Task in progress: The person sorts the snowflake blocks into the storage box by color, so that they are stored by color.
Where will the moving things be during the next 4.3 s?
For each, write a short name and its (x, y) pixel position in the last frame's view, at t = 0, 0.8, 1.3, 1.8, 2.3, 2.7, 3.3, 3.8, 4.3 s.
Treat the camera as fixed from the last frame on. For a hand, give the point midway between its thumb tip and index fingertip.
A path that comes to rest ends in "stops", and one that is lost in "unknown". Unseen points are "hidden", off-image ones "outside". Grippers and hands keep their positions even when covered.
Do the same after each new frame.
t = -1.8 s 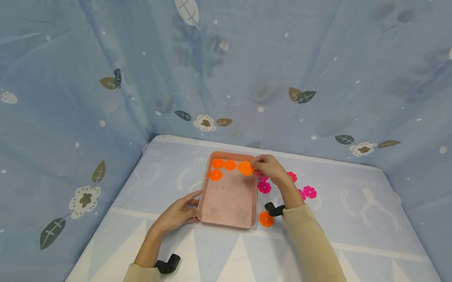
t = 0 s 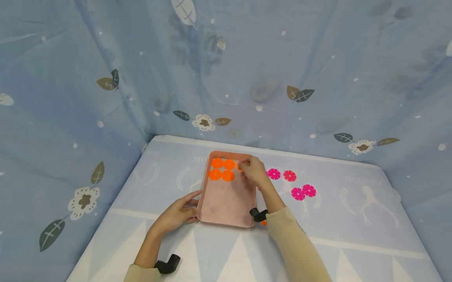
orange snowflake block: (264, 222) (264, 222) (264, 222) (264, 222) (266, 218) (266, 218) (267, 217) (267, 217) (268, 201)
right hand: (237, 164) (261, 177) (267, 194) (267, 208) (266, 217) (267, 218) (269, 212) (269, 212) (271, 195)

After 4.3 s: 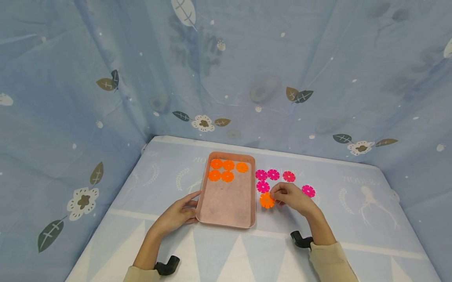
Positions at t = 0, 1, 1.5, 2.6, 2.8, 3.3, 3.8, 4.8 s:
orange snowflake block: (267, 201) (246, 172) (240, 172) (240, 179) stops
right hand: (270, 195) (248, 168) (243, 168) (249, 166) (254, 166) (269, 173) (290, 175) (312, 190)

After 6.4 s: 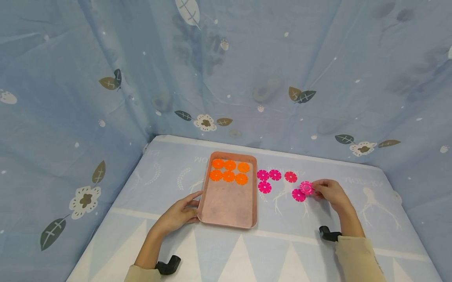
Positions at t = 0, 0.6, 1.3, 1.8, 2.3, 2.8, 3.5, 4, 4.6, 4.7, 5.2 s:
pink snowflake block: (307, 188) (293, 180) (261, 167) (236, 168) (220, 179) (215, 188) stops
right hand: (311, 185) (296, 175) (264, 163) (238, 163) (221, 174) (215, 183) (228, 176) (257, 176) (286, 182) (290, 183) (299, 186)

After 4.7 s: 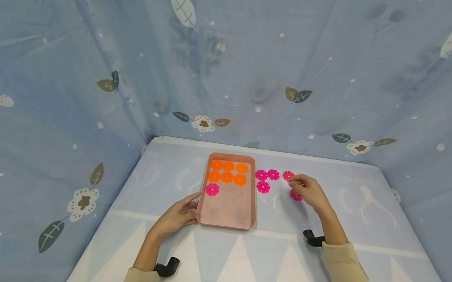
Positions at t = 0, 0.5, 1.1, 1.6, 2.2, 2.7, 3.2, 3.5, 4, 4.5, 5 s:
pink snowflake block: (296, 195) (296, 195) (296, 195) (296, 194) (297, 193) (298, 194) (291, 190) (282, 184) (264, 176) (243, 172) (229, 177)
right hand: (288, 182) (297, 185) (298, 191) (297, 194) (299, 193) (301, 191) (296, 186) (285, 180) (266, 172) (245, 168) (230, 172)

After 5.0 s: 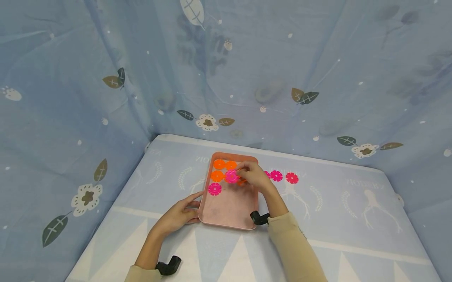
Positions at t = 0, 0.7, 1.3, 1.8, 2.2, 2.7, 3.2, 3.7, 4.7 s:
pink snowflake block: (232, 177) (229, 186) (227, 190) stops
right hand: (234, 172) (229, 180) (230, 184) (239, 172) (254, 174) (268, 178) (269, 186) (267, 188) (272, 184)

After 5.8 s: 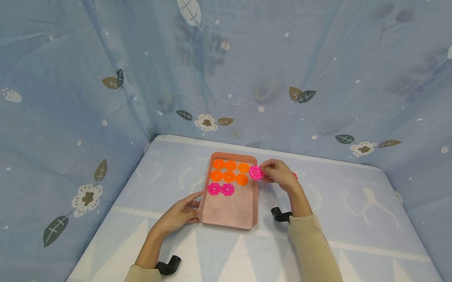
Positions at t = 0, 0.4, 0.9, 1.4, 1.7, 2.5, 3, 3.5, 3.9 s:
pink snowflake block: (256, 173) (244, 170) (238, 183) (243, 191) stops
right hand: (259, 169) (248, 167) (240, 177) (241, 185) (242, 184) (258, 174) (274, 174) (288, 170) (293, 171)

